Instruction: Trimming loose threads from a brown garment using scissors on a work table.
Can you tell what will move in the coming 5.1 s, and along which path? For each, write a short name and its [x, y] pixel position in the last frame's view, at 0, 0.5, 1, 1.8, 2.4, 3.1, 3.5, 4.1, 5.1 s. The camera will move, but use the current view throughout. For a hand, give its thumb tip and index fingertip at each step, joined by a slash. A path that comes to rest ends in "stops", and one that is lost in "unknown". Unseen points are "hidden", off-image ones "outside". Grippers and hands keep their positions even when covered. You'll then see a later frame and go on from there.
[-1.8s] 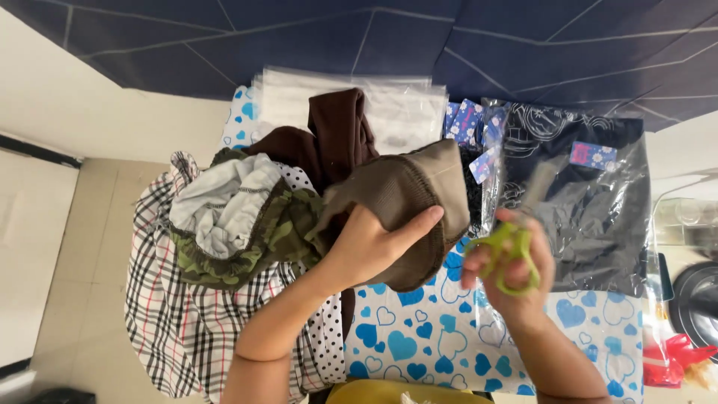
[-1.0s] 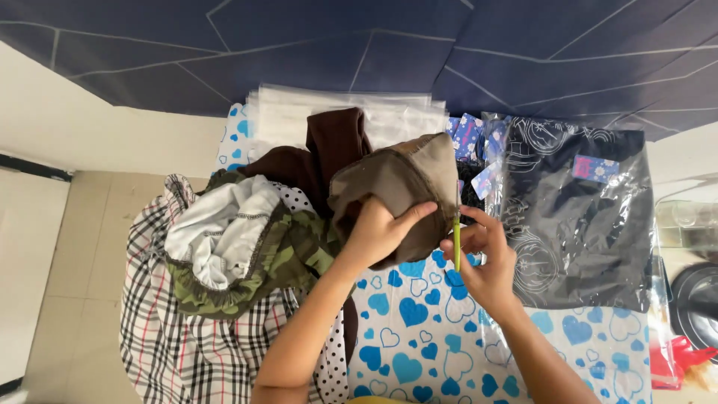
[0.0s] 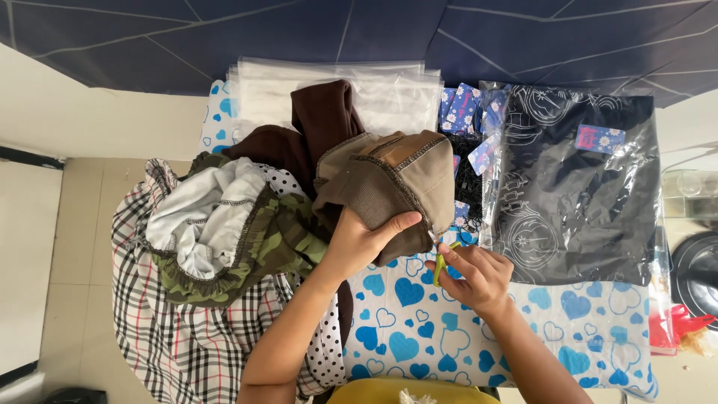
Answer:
green-handled scissors: [439, 257] [436, 256] [434, 257] [436, 264] [440, 261] [450, 274] [456, 249] [445, 270] [449, 267]
left hand: [420, 209]/[408, 191] [418, 217]/[412, 197] [414, 218]/[411, 198] [418, 224]/[414, 207] [421, 231]/[415, 218] [427, 242]/[416, 193] [424, 236]/[415, 190] [429, 246]/[421, 211] [438, 251]/[427, 230]
right hand: [437, 258]/[440, 248] [437, 259]/[438, 248] [437, 260]/[432, 250] [431, 265]/[440, 251] [439, 264]/[444, 249] [439, 291]/[449, 260] [451, 260]/[456, 247] [431, 278]/[451, 263] [435, 273]/[455, 260]

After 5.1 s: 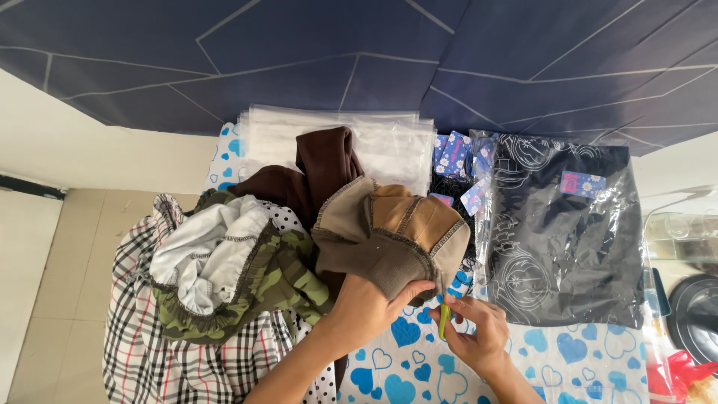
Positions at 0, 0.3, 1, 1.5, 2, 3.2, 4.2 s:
left hand: [433, 290]/[422, 269] [435, 293]/[413, 284] [428, 279]/[420, 244] [429, 285]/[424, 246] [427, 284]/[420, 246] [427, 271]/[414, 278] [427, 269]/[411, 282]

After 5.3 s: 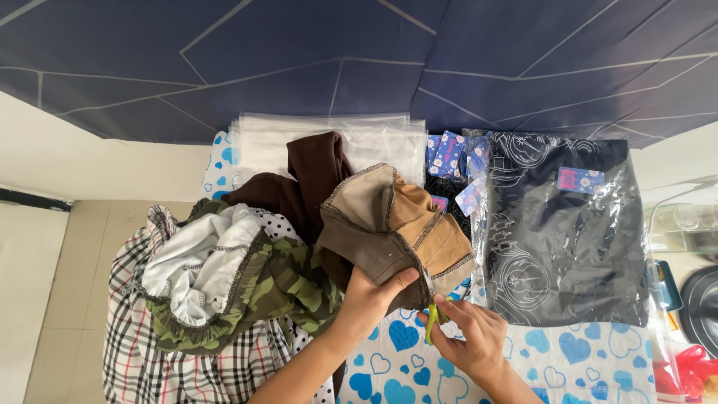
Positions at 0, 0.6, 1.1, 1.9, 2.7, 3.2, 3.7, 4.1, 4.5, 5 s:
green-handled scissors: [432, 306] [434, 307] [434, 306] [434, 306] [422, 289] [437, 300] [433, 302] [455, 296] [431, 302] [436, 298]
left hand: [417, 271]/[408, 252] [422, 274]/[417, 261] [421, 274]/[416, 262] [411, 268]/[413, 256] [402, 253]/[402, 236] [413, 267]/[407, 258] [403, 261]/[376, 296] [414, 264]/[412, 270] [414, 265]/[409, 265] [418, 268]/[416, 259]
right hand: [420, 315]/[442, 299] [421, 315]/[438, 298] [422, 316]/[439, 300] [420, 318]/[440, 300] [417, 302]/[427, 285] [424, 310]/[445, 295] [420, 312]/[441, 297] [439, 309]/[461, 290] [419, 310]/[437, 296] [425, 307]/[443, 295]

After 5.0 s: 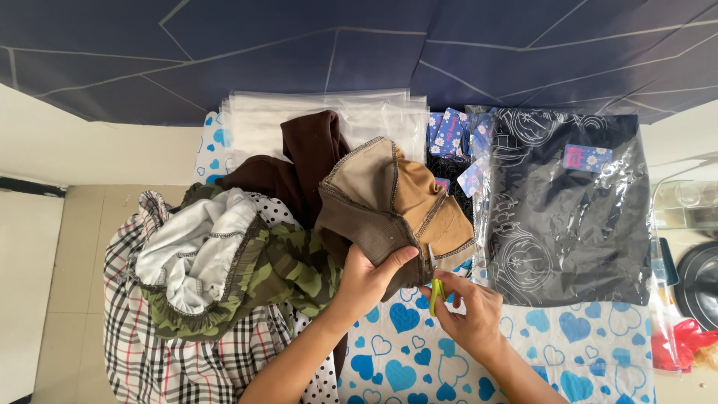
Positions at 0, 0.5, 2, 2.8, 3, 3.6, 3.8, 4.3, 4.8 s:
green-handled scissors: [434, 279] [435, 281] [434, 284] [435, 289] [436, 288] [449, 287] [441, 291] [454, 279] [437, 286]
left hand: [415, 251]/[414, 241] [420, 254]/[410, 260] [419, 263]/[418, 257] [421, 275]/[411, 256] [415, 267]/[411, 254] [416, 268]/[416, 262] [420, 269]/[412, 248] [417, 257]/[386, 278] [423, 267]/[416, 253]
right hand: [423, 289]/[441, 276] [424, 291]/[441, 277] [421, 296]/[439, 281] [426, 296]/[442, 285] [423, 298]/[442, 284] [431, 299]/[453, 285] [426, 299]/[445, 286] [440, 291]/[465, 281] [425, 298]/[445, 283]

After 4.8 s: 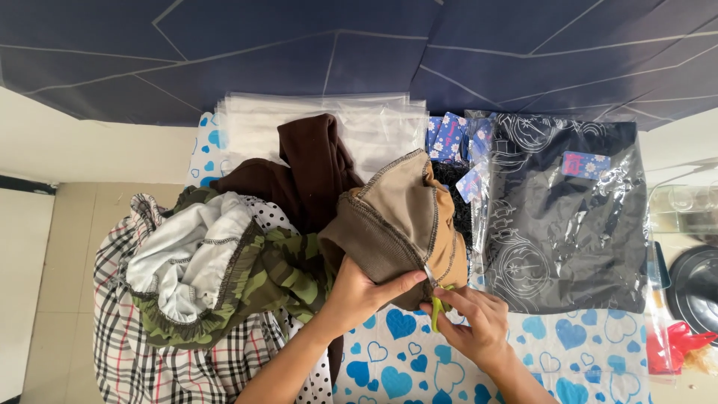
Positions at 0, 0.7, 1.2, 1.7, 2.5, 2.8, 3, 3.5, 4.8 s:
brown and tan cap-like garment: [394, 230] [351, 222] [359, 255] [371, 265] [377, 263] stops
green-handled scissors: [435, 294] [465, 263] [440, 303] [446, 309] [443, 311] [453, 304] [450, 309] [451, 306] [441, 313]
left hand: [422, 277]/[414, 262] [392, 268]/[381, 262] [412, 286]/[385, 304] [423, 308]/[405, 302] [426, 307]/[416, 300] [428, 306]/[417, 301] [427, 304]/[414, 306] [429, 307]/[410, 311] [420, 294]/[415, 303]
right hand: [423, 306]/[443, 291] [450, 285]/[471, 254] [429, 317]/[444, 297] [433, 320]/[452, 307] [432, 318]/[449, 301] [439, 311]/[457, 297] [436, 316]/[455, 299] [437, 317]/[457, 299] [432, 318]/[444, 306]

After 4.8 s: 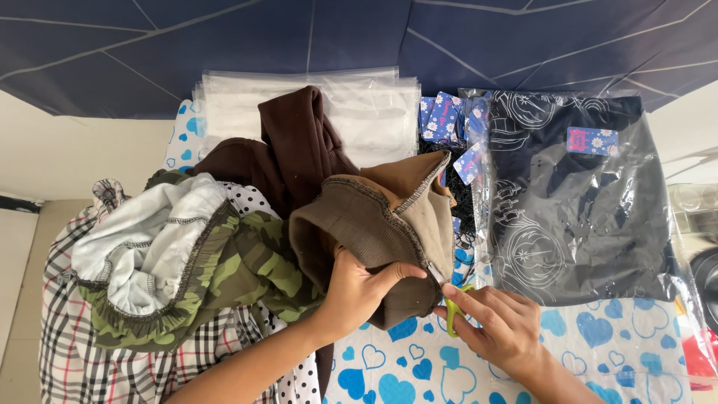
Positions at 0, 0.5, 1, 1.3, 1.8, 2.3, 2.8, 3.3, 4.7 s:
brown and tan cap-like garment: [375, 236] [375, 235] [375, 236] [374, 236] [373, 237] [340, 213] [343, 215] [352, 220] [358, 225]
green-handled scissors: [449, 296] [452, 303] [446, 301] [446, 299] [468, 267] [484, 261] [451, 294] [457, 285] [462, 291]
left hand: [422, 267]/[417, 280] [420, 266]/[421, 279] [418, 262]/[417, 279] [419, 264]/[418, 275] [400, 244]/[406, 236] [413, 260]/[406, 266] [408, 259]/[397, 279] [421, 279]/[398, 260] [428, 289]/[420, 288]
right hand: [438, 306]/[451, 285] [441, 313]/[454, 287] [435, 319]/[450, 291] [436, 316]/[449, 288] [466, 293]/[461, 262] [476, 289]/[488, 257] [443, 310]/[453, 288] [453, 296]/[460, 278] [460, 297]/[465, 291]

